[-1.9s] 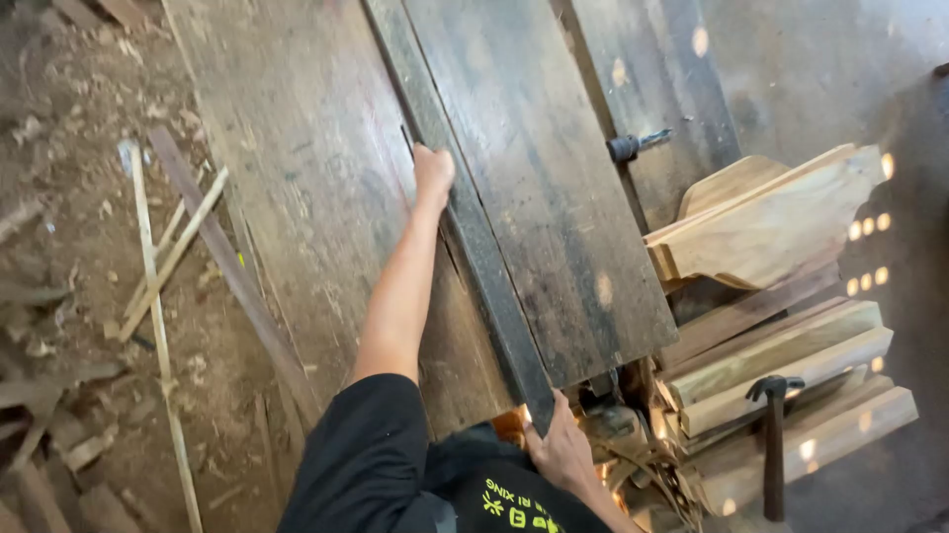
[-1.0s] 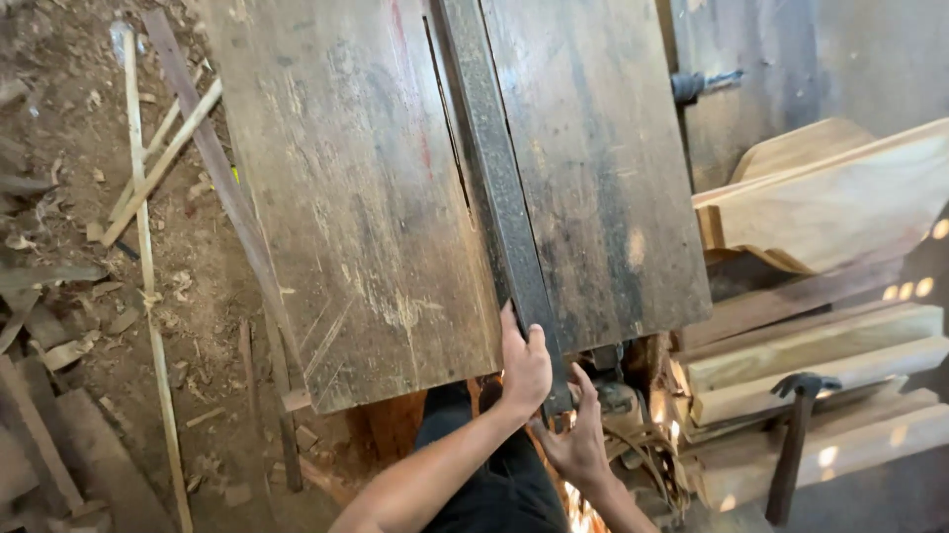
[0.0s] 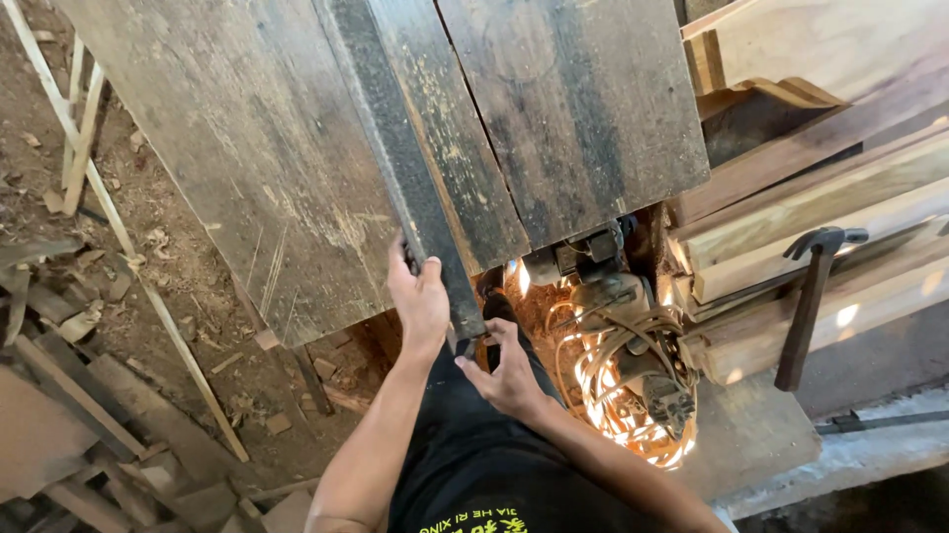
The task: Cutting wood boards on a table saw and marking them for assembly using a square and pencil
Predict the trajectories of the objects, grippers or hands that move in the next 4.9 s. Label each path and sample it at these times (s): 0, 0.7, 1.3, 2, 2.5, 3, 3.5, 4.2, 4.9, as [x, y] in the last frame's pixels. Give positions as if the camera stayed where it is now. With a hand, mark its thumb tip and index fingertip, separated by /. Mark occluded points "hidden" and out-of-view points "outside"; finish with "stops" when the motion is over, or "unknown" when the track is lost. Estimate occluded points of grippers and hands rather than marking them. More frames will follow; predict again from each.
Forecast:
long dark metal saw fence: [397, 148] [388, 89] [418, 47] [409, 29] [416, 42] [434, 109] [453, 158] [584, 159] [588, 137]
left hand: [437, 263]/[412, 231] [439, 242]/[433, 231] [474, 229]/[446, 213] [468, 220]/[456, 217] [466, 224]/[446, 210] [482, 214]/[459, 217] [460, 228]/[458, 243] [442, 234]/[456, 238] [448, 232]/[461, 245]
right hand: [463, 359]/[485, 322] [471, 359]/[490, 313] [485, 340]/[522, 292] [489, 319]/[519, 297] [485, 310]/[515, 283] [479, 303]/[508, 276] [478, 301]/[507, 276] [623, 266]/[648, 252] [615, 239]/[647, 225]

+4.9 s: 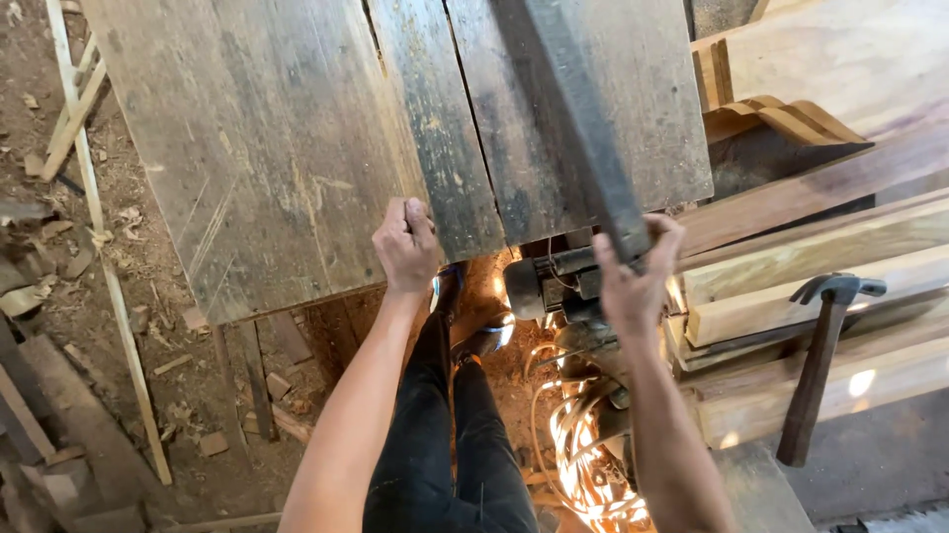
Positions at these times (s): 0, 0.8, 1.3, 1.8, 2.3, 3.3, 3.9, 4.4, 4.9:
long dark metal saw fence: [581, 111] [415, 116] [422, 148] [431, 185] [437, 211] [446, 229] [449, 226] [441, 202] [441, 182]
left hand: [411, 202]/[425, 223] [422, 215]/[405, 183] [421, 206]/[408, 193] [422, 212]/[410, 204] [421, 216]/[412, 208] [429, 222]/[420, 197] [429, 221]/[420, 198] [427, 218]/[422, 199] [431, 212]/[421, 189]
right hand: [602, 235]/[640, 221] [436, 305]/[470, 283] [435, 304]/[467, 285] [432, 306]/[465, 287] [428, 308]/[469, 285] [443, 303]/[478, 273] [446, 302]/[481, 267] [442, 300]/[477, 266] [447, 292]/[481, 263]

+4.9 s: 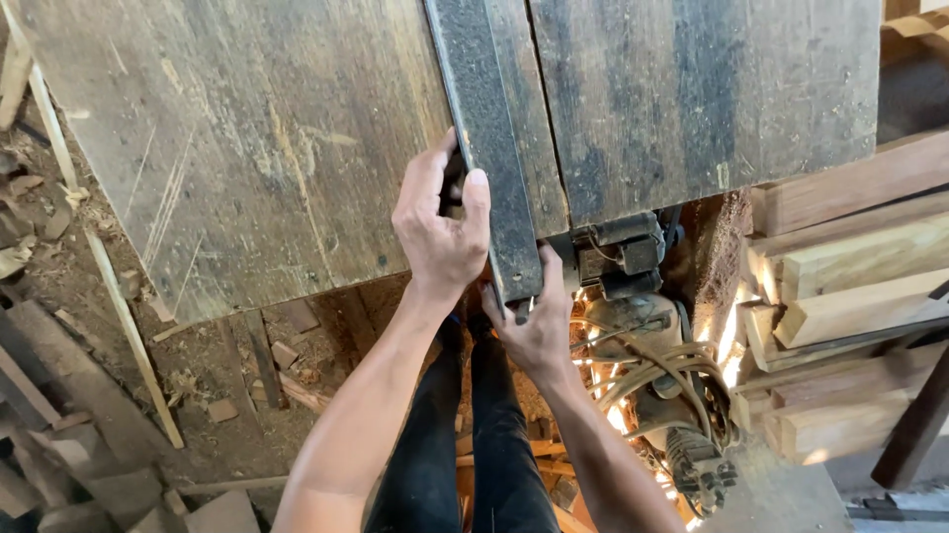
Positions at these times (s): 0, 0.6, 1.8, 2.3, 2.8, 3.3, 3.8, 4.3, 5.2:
long dark metal saw fence: [486, 126] [487, 111] outside outside outside outside outside outside outside
left hand: [476, 172]/[459, 137] [478, 167]/[461, 132] [477, 81]/[411, 15] [446, 33]/outside [435, 37]/outside [436, 52]/outside [435, 45]/outside [440, 52]/outside outside
right hand: [489, 281]/[533, 240] [484, 279]/[527, 237] [571, 72]/[542, 110] outside outside outside outside outside [481, 44]/outside

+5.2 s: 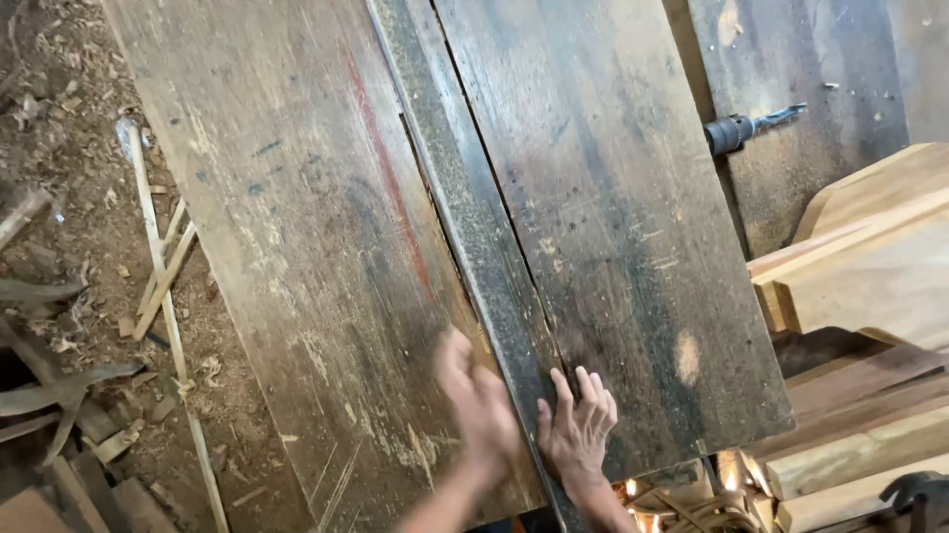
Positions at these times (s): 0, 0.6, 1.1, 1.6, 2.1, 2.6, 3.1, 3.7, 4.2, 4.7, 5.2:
long dark metal saw fence: [463, 207] [448, 171] [447, 176] [455, 203] [493, 302] [529, 400] [530, 395] [521, 376] [522, 382] [524, 387] [529, 388]
left hand: [479, 372]/[462, 333] outside outside [305, 132]/[306, 141] [470, 452]/[461, 438] [571, 523]/[539, 486] outside/[553, 516] [576, 529]/[553, 520] [577, 530]/[554, 514] [578, 530]/outside [576, 529]/[554, 522]
right hand: [542, 402]/[559, 372] [538, 392]/[555, 371] [538, 393]/[555, 372] [538, 391]/[554, 370] [582, 453]/[595, 429] outside/[594, 511] [577, 497]/[577, 499] stops

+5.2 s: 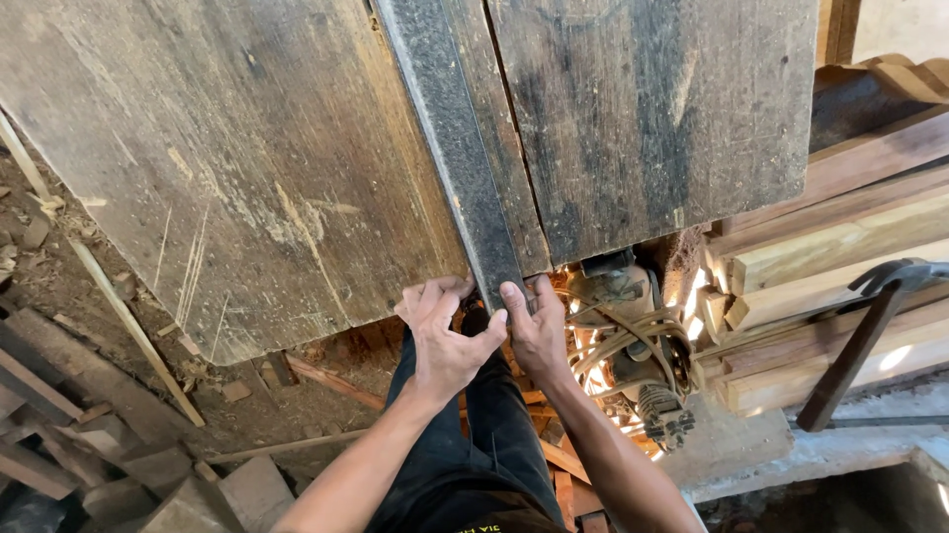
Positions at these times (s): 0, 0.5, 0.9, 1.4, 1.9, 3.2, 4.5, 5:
long dark metal saw fence: [458, 141] [460, 144] [461, 144] [468, 175] [471, 180] [443, 126] [446, 126] [451, 133]
left hand: [506, 310]/[478, 305] [504, 307]/[477, 304] [508, 309]/[477, 304] [502, 283]/[457, 242] [508, 316]/[476, 292] [501, 239]/[449, 217] [499, 245]/[452, 230] [500, 244]/[453, 228]
right hand: [513, 287]/[514, 292] [512, 285]/[514, 290] [517, 287]/[517, 291] [507, 349]/[517, 326] [518, 298]/[523, 285] [490, 352]/[520, 328] [542, 320]/[506, 320] [542, 318]/[506, 320]

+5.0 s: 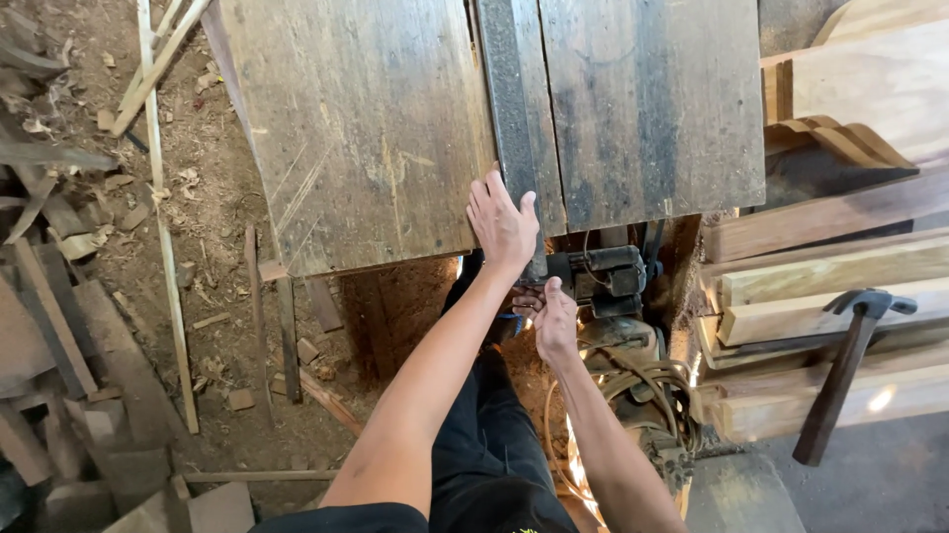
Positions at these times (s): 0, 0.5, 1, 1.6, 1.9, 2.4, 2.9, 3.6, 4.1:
long dark metal saw fence: [510, 111] [508, 113] [506, 119] [509, 116] [503, 106] [495, 55] [497, 55] [491, 19] [494, 11]
left hand: [532, 196]/[499, 177] [531, 198]/[499, 178] [530, 196]/[499, 178] [531, 198]/[500, 180] [532, 190]/[499, 163] [526, 171]/[493, 151] stops

